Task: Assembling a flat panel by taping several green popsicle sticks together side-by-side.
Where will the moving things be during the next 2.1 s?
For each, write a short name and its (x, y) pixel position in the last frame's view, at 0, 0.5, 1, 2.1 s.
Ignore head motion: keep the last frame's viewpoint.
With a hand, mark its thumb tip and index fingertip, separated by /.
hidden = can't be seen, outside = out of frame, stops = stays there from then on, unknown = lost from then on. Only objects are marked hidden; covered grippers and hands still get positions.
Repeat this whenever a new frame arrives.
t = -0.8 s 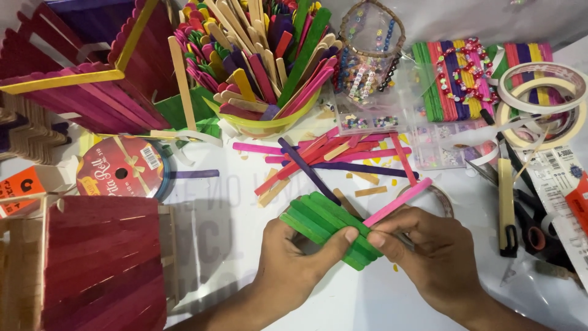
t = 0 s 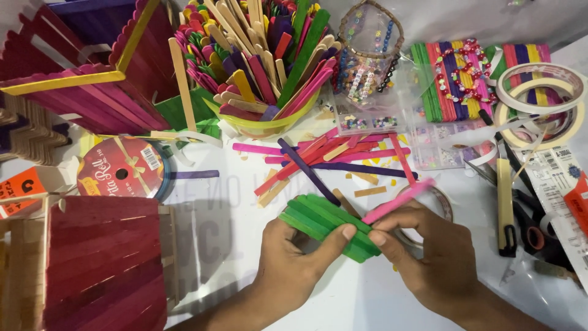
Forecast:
green popsicle stick panel with pink stick: (331, 227) (333, 229) (333, 234) (315, 213)
left hand: (348, 225)/(345, 218) (355, 229)/(348, 216) (350, 229)/(342, 220) (328, 202)/(317, 204)
right hand: (377, 234)/(382, 230) (503, 191)/(511, 178) (274, 81)/(285, 76) (500, 113)/(488, 110)

